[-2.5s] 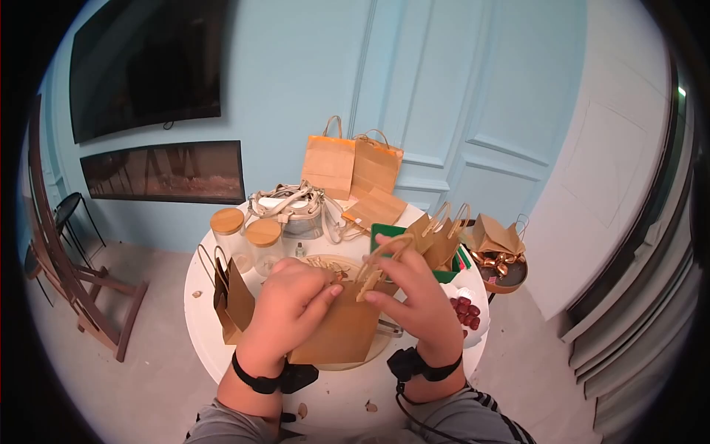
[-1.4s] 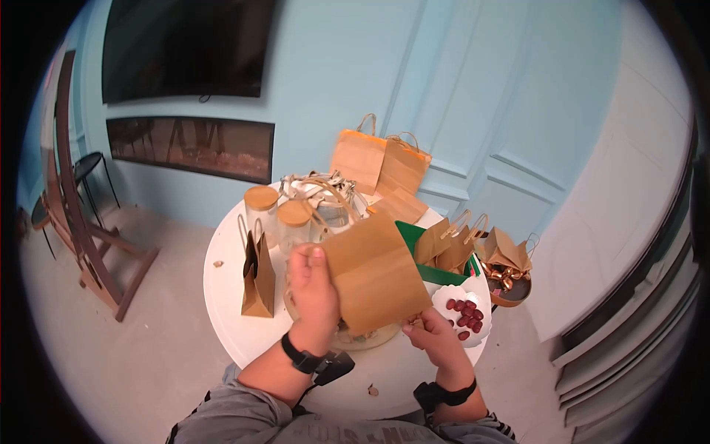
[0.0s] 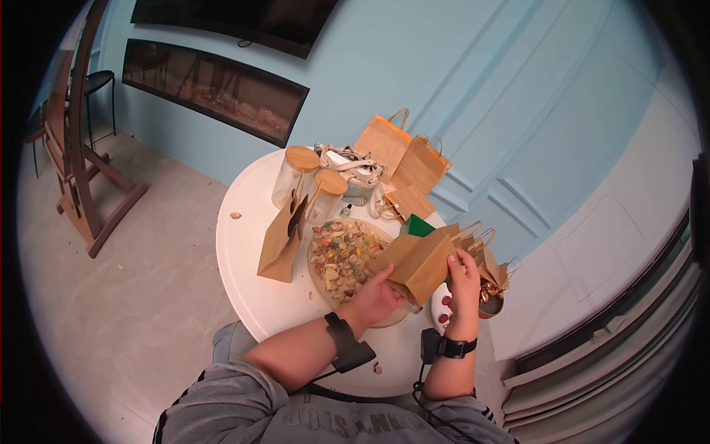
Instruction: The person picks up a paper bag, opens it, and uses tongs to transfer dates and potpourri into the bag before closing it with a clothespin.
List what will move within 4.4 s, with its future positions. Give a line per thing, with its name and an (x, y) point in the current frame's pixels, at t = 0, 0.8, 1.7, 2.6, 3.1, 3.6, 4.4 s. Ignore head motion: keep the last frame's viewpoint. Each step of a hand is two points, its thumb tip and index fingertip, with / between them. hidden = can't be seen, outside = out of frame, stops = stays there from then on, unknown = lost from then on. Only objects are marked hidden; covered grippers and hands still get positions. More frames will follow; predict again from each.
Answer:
small brown paper bag: (415, 264) (421, 242) (432, 242) (439, 255) (431, 196) (398, 206) (398, 206)
small brown paper bag: (443, 241) (443, 241) (443, 241) (443, 241) (443, 241) (443, 241) (465, 227)
left hand: (392, 264)/(408, 264) (397, 270)/(420, 277) (400, 272)/(418, 280) (404, 276)/(425, 285) (413, 286)/(429, 295) (417, 292)/(428, 303) (415, 294)/(430, 308)
right hand: (450, 257)/(450, 252) (459, 222)/(456, 228) (472, 226)/(466, 230) (484, 241)/(478, 244) (458, 205)/(454, 205) (446, 223)/(442, 221) (478, 224)/(479, 227)

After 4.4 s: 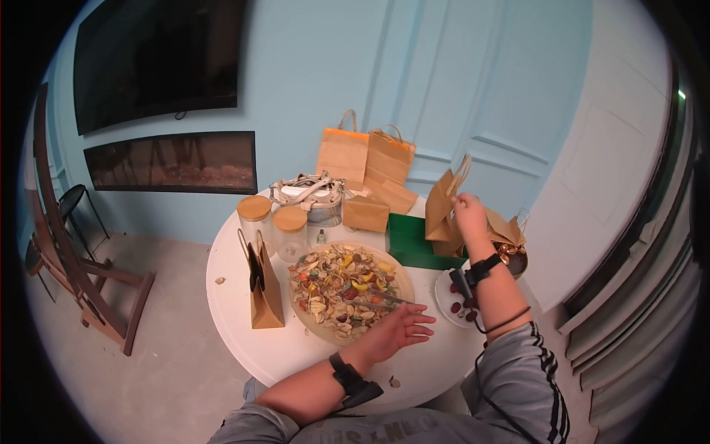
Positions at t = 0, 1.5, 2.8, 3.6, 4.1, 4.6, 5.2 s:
small brown paper bag: (442, 208) (414, 291) (390, 271) (391, 286) (384, 272) (384, 269) (388, 275)
wooden clothespin: (455, 185) (445, 273) hidden hidden hidden hidden hidden
left hand: (401, 302)/(426, 309) (405, 307)/(412, 294) (387, 295)/(405, 286) (430, 345)/(439, 317) (428, 342)/(439, 316) (426, 337)/(435, 312) (425, 335)/(432, 311)
right hand: (453, 200)/(457, 202) (448, 253)/(450, 261) (415, 304)/(406, 292) (418, 260)/(424, 268) (407, 239)/(421, 244) (415, 241)/(429, 246) (420, 246)/(432, 254)

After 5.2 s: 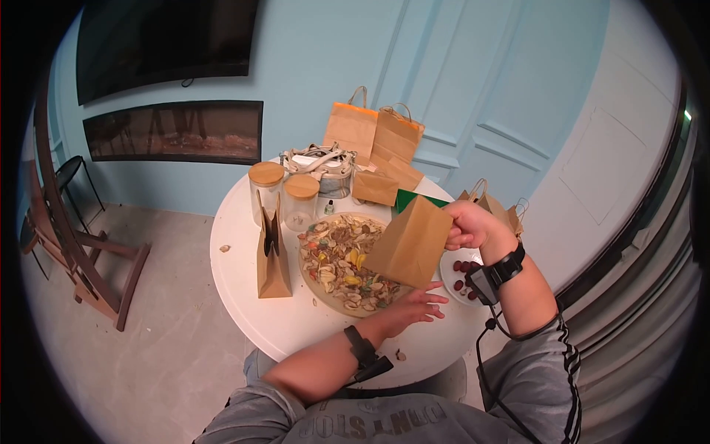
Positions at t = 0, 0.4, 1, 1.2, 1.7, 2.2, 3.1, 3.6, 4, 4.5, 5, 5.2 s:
small brown paper bag: (410, 242) (416, 253) (431, 262) (445, 269) (451, 200) (384, 166) stops
small brown paper bag: (460, 209) (460, 209) (460, 209) (460, 209) (460, 209) (460, 209) (471, 193) (442, 268) (457, 275) (469, 289) (435, 252) (429, 247)
wooden clothespin: hidden hidden hidden hidden hidden hidden (488, 178) (454, 238) (479, 244) (500, 270) (490, 274) (447, 294)
left hand: (435, 308)/(440, 285) (435, 308)/(442, 289) (438, 306)/(445, 297) (440, 305)/(446, 291) (434, 306)/(442, 291) (439, 317)/(448, 300) (435, 318)/(443, 299) (429, 297)/(437, 286) (436, 303)/(438, 284) (444, 319)/(448, 293) (419, 283)/(428, 268) (415, 277)/(423, 262)
right hand: (437, 218)/(448, 226) (455, 228)/(467, 237) (471, 246)/(480, 256) (490, 272)/(484, 280) (479, 216)/(470, 213) (412, 175)/(403, 184) (482, 195)/(478, 203) (475, 262)/(469, 272) (493, 264)/(501, 256) (504, 266)/(499, 267) (495, 261)/(494, 265) (446, 291)/(454, 297)

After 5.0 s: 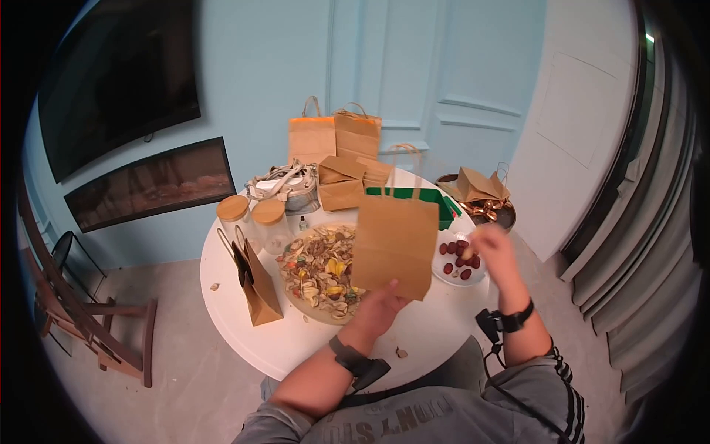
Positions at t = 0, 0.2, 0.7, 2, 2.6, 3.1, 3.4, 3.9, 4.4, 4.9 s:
small brown paper bag: (395, 246) (387, 243) (391, 245) (368, 213) (390, 186) (349, 156) (343, 179) stops
small brown paper bag: (257, 284) (257, 284) (257, 284) (257, 284) (257, 284) (257, 284) (257, 284) (257, 284) (257, 284) (240, 285)
wooden clothespin: (469, 252) (437, 281) hidden hidden hidden hidden hidden (418, 281) stops
left hand: (394, 280)/(402, 262) (389, 274)/(396, 257) (400, 281)/(410, 265) (413, 291)/(414, 269) (413, 290)/(415, 270) (422, 296)/(424, 277) (423, 301)/(427, 279) (423, 302)/(431, 286) (279, 294)/(265, 281) (224, 285)/(220, 282)
right hand: (470, 239)/(471, 243) (434, 279)/(444, 282) (410, 292)/(424, 241) (380, 200)/(370, 169) (421, 144)/(421, 147) (376, 144)/(370, 155) (379, 162)/(381, 172) (532, 302)/(520, 289) (541, 327)/(531, 314) (516, 338)/(503, 327)

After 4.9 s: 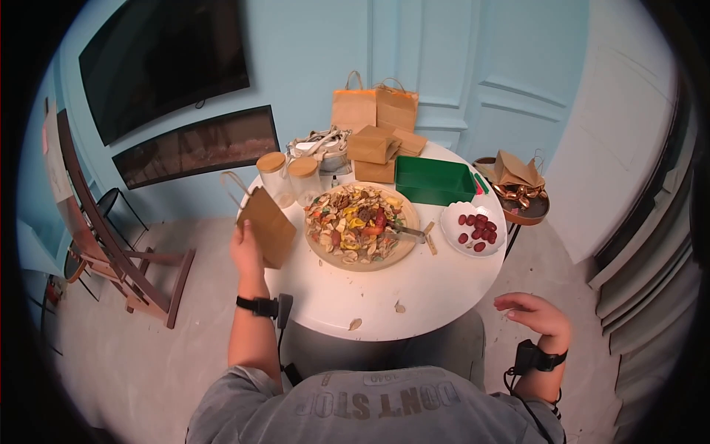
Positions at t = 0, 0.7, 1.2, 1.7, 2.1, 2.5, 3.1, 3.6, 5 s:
small brown paper bag: (267, 226) (397, 212) (386, 184) (376, 151) (382, 151) (393, 163) (250, 218) (272, 236) (269, 238)
left hand: (252, 223)/(250, 222) (349, 222)/(360, 208) (283, 231)/(276, 226) (294, 230)/(288, 224) (297, 231)/(291, 223) (324, 243)/(305, 218) (240, 236)/(239, 227) (271, 246)/(267, 242) (238, 321)/(238, 312)
right hand: (509, 315)/(499, 301) (424, 220)/(418, 201) (387, 170)/(402, 138) (368, 136)/(380, 102) (382, 133)/(398, 102) (424, 165)/(423, 154) (427, 216)/(425, 188) (552, 244)/(555, 229) (491, 292)/(489, 270)

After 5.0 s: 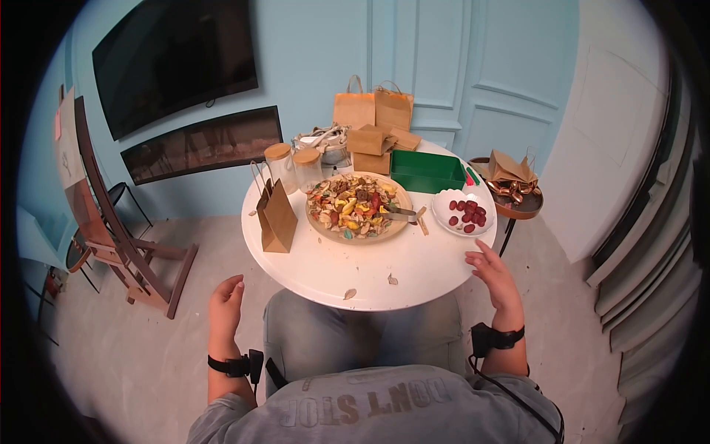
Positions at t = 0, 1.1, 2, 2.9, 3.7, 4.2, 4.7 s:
metal tongs: (399, 213) (399, 213) (386, 207) (393, 185) (421, 197) (430, 181) (457, 189)
red date: hidden hidden hidden (396, 197) (396, 197) (406, 177) hidden
left hand: (240, 284)/(240, 277) (321, 246)/(324, 242) (305, 188)/(304, 187) (306, 193)/(307, 190) (311, 194)/(314, 190) stops
right hand: (477, 259)/(476, 241) (487, 290)/(483, 275) (386, 220)/(385, 205) (405, 198)/(408, 185) (436, 202)/(437, 195) (446, 190)/(449, 184) (471, 201)/(478, 194)

